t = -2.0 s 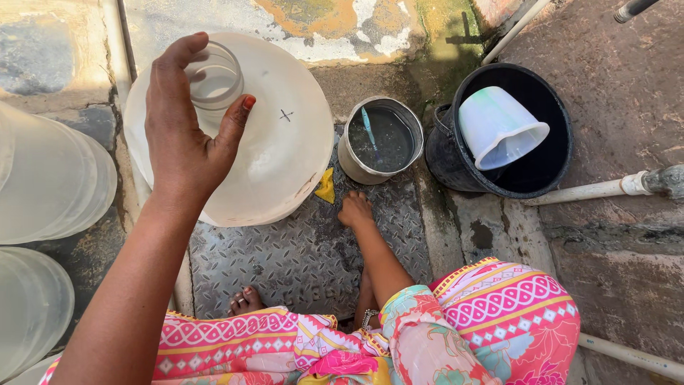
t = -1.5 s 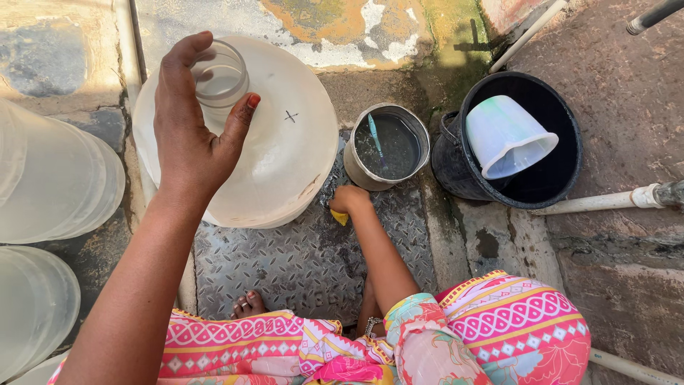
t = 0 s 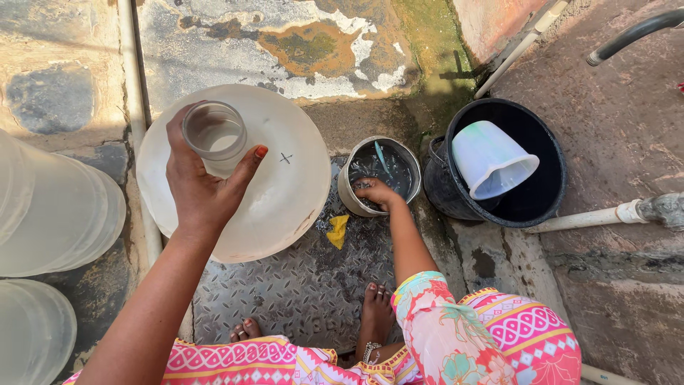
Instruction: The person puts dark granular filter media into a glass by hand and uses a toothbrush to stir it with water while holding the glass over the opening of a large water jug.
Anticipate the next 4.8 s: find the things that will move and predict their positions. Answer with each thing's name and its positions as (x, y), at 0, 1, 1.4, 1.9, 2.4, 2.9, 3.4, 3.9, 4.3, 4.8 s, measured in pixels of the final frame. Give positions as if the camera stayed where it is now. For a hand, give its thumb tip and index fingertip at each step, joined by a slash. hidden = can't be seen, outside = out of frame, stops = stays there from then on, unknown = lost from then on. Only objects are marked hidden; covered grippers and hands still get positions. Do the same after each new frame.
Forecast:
large translucent water jug marked with an X: (237, 171) (234, 177) (269, 188) (296, 182) (294, 181) (292, 184) (291, 183) (282, 184) (248, 179) (234, 164)
handful of dark granules: (363, 186) (385, 166) (419, 145) (421, 76) (414, 88) (411, 94) (386, 119) (408, 96) (389, 135) (373, 165)
left hand: (262, 149)/(200, 106) (263, 148)/(202, 108) (330, 155)/(288, 105) (371, 152)/(346, 93) (374, 158)/(351, 97) (377, 158)/(358, 101) (373, 159)/(352, 100) (355, 161)/(324, 102) (289, 162)/(247, 108) (252, 150)/(201, 107)
right hand: (349, 193)/(346, 183) (394, 150)/(390, 145) (434, 131)/(433, 121) (450, 49)/(436, 36) (447, 50)/(423, 48) (442, 58)/(415, 60) (418, 78)/(378, 84) (440, 72)/(425, 66) (361, 179)/(364, 178) (345, 197)/(355, 195)

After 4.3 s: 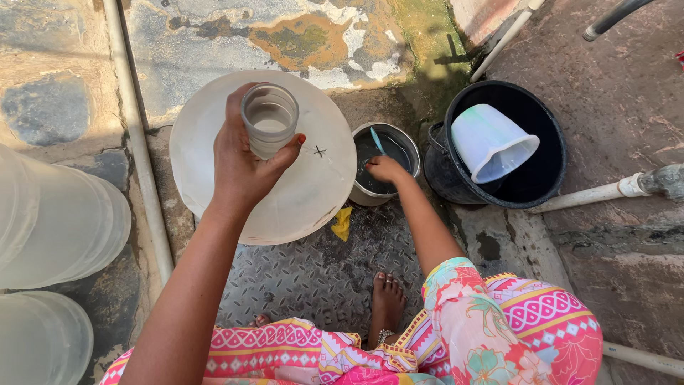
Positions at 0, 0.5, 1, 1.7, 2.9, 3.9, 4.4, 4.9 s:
large translucent water jug marked with an X: (264, 157) (248, 145) (243, 146) (246, 155) (300, 167) (290, 168) (261, 158) (243, 149)
purple and teal toothbrush: (378, 142) (378, 142) (378, 142) (378, 142) hidden hidden (375, 139) (361, 170)
handful of dark granules: (392, 111) (377, 146) (366, 168) (385, 153) (382, 80) hidden hidden hidden
left hand: (302, 138)/(260, 86) (263, 131)/(212, 90) (260, 125)/(213, 88) (278, 130)/(230, 82) (373, 136)/(346, 81) (352, 152)/(323, 96) (298, 152)/(262, 101) (264, 126)/(216, 88)
right hand: (363, 163)/(366, 162) (349, 182)/(358, 181) (361, 154)/(355, 158) (395, 136)/(391, 132) (412, 35)/(385, 34) (462, 32)/(421, 15) (366, 159)/(372, 148) (353, 193)/(362, 181)

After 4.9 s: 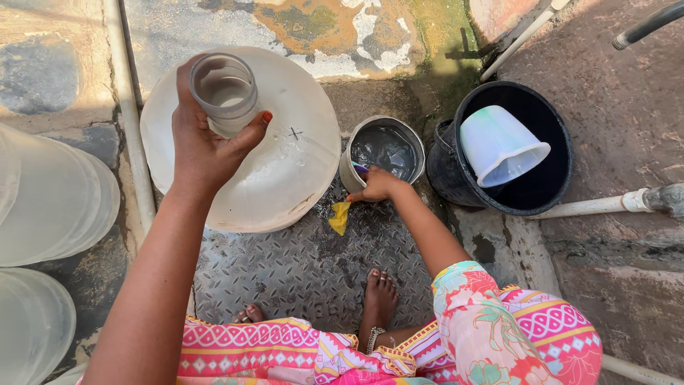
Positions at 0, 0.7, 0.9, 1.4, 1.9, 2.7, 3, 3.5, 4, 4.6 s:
large translucent water jug marked with an X: (244, 139) (235, 149) (234, 149) (235, 144) (238, 143) (238, 145) (239, 152) (261, 164) (282, 178) (280, 187)
purple and teal toothbrush: (361, 169) (392, 190) (391, 187) (378, 168) (372, 154) (371, 155) (391, 182) (417, 167) (476, 98) (352, 125)
round steel pot: (382, 157) (387, 186) (386, 184) (379, 175) (380, 170) (379, 169) (389, 181) (398, 201) stops
left hand: (268, 116)/(220, 71) (266, 113)/(212, 64) (265, 113)/(212, 64) (267, 112)/(215, 56) (270, 113)/(218, 55) (269, 113)/(217, 57) (269, 116)/(217, 64) (308, 151)/(269, 94) (333, 178)/(308, 120) (333, 199)/(317, 133)
right hand: (351, 192)/(361, 181) (401, 214)/(404, 200) (404, 210)/(405, 196) (399, 192)/(394, 178) (396, 180)/(386, 167) (394, 182)/(383, 168) (406, 208)/(405, 193) (420, 174)/(406, 166) (450, 104)/(484, 49) (342, 128)/(412, 7)

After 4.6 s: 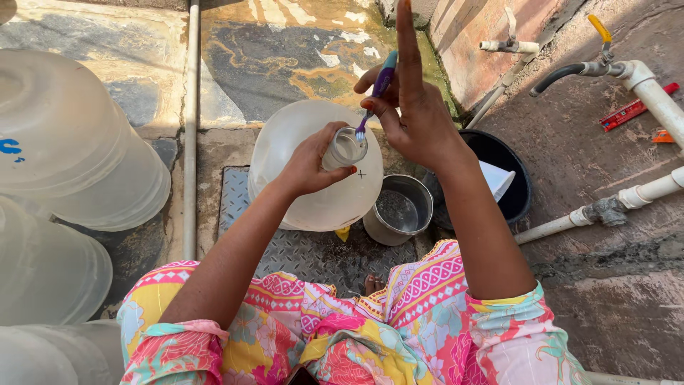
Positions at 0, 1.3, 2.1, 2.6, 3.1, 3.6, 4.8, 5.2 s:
large translucent water jug marked with an X: (315, 165) (314, 161) (312, 162) (317, 168) (301, 160) stops
purple and teal toothbrush: (376, 94) (338, 125) (362, 113) (353, 115) (345, 118) (338, 120) hidden hidden
left hand: (354, 171)/(347, 124) (340, 163)/(334, 120) (341, 171)/(342, 128) (345, 172)/(343, 129) (269, 366)/(254, 311) outside/(275, 382) outside outside/(322, 358)
right hand: (369, 101)/(407, 24) (332, 101)/(336, 113) (369, 87)/(367, 104) unknown

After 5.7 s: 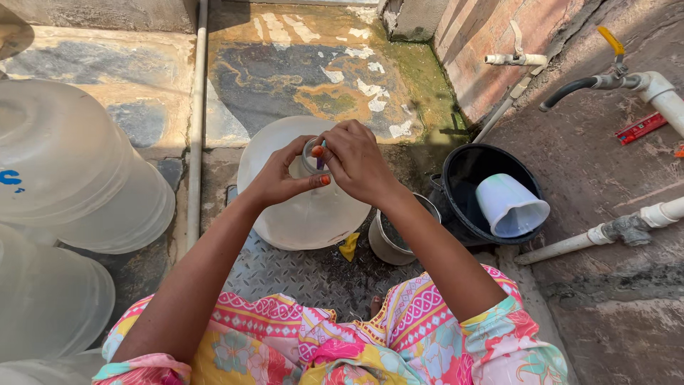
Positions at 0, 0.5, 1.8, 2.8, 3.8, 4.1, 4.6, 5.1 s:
purple and teal toothbrush: (321, 159) (325, 167) (336, 161) (335, 169) (357, 155) (322, 172) (328, 177) (325, 170)
left hand: (328, 181)/(324, 142) (326, 198)/(328, 155) (330, 206)/(335, 161) (322, 206)/(331, 158) (318, 209)/(335, 160) (321, 208)/(335, 157) (318, 209)/(335, 160) (316, 206)/(332, 158)
right hand: (324, 153)/(322, 150) (323, 143)/(323, 140) (343, 135)/(340, 151) (338, 147)/(338, 158) (362, 132)/(364, 145) (326, 147)/(328, 150) (329, 163)/(331, 162) (323, 147)/(328, 155)

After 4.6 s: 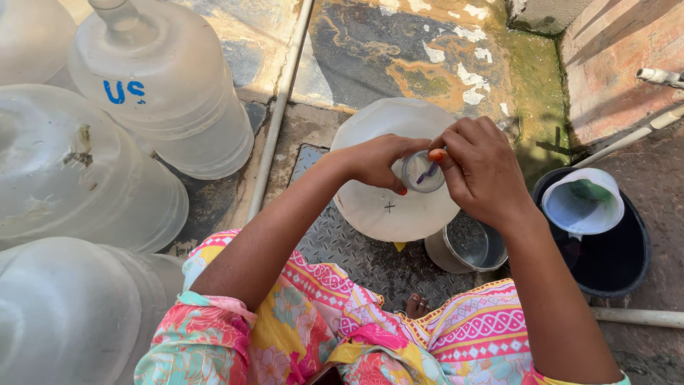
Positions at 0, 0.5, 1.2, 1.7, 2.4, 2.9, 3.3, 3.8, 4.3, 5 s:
purple and teal toothbrush: (432, 169) (430, 161) (455, 160) (464, 165) (437, 172) (437, 167) (431, 157) (430, 155) (427, 148) (440, 143)
left hand: (400, 196)/(434, 151) (399, 192)/(431, 148) (397, 193)/(433, 154) (397, 192)/(432, 155) (396, 196)/(431, 155) (399, 192)/(429, 151) (383, 192)/(428, 127) (379, 195)/(420, 129) (387, 186)/(424, 129) (387, 185)/(428, 133)
right hand: (439, 155)/(440, 153) (438, 135)/(436, 144) (468, 144)/(466, 151) (476, 150)/(474, 159) (444, 154)/(446, 153) (446, 146)/(447, 145) (444, 134)/(442, 134) (436, 131)/(435, 137) (435, 125)/(434, 130) (456, 113)/(451, 120)

